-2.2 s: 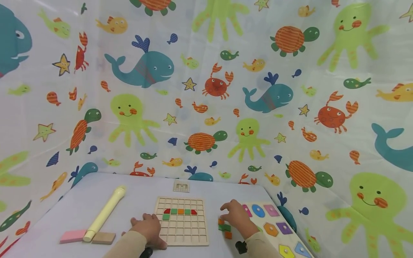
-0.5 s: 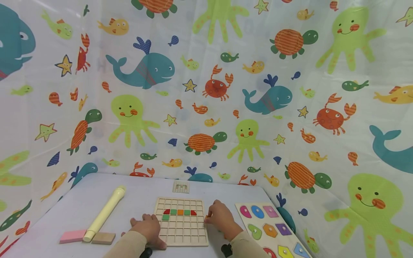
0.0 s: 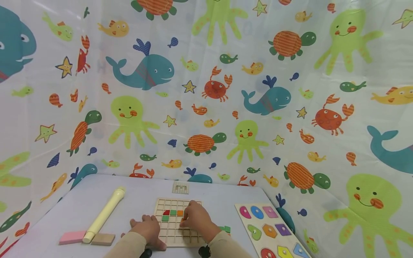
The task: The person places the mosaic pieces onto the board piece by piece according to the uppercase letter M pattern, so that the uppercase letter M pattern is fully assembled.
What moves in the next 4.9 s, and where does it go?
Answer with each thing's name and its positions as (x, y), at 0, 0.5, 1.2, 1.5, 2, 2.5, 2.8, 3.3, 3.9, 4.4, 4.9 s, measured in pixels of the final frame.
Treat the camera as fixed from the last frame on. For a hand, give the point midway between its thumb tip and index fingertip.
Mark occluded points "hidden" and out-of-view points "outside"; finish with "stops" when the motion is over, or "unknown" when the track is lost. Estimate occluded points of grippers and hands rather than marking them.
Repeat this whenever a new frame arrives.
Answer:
orange square mosaic tile: (183, 219) hidden hidden hidden (164, 225) stops
green square mosaic tile: (221, 229) (221, 229) (221, 229) (221, 229) (221, 229) (220, 229) (220, 229) (220, 229) (209, 221) (190, 218) (181, 215)
right hand: (179, 226) (159, 229) (158, 229) (158, 229) (156, 230) (186, 224) (208, 227) (216, 234) (204, 228) (186, 224) (176, 222)

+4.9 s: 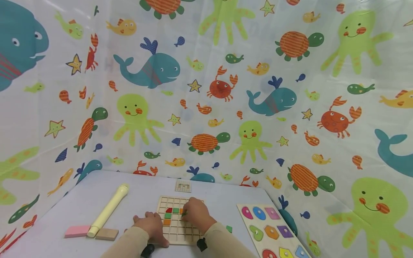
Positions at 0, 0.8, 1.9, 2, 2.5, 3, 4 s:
green square mosaic tile: (229, 229) (229, 229) (229, 229) (229, 229) (228, 230) (218, 220) (194, 215)
right hand: (179, 220) (177, 222) (216, 221) (220, 222) (224, 229) (213, 225) (189, 222)

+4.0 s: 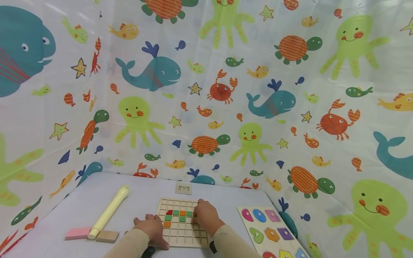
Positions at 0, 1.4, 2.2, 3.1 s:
orange square mosaic tile: hidden hidden (229, 237) (202, 226)
right hand: (189, 224) (205, 217) (224, 242) (197, 230)

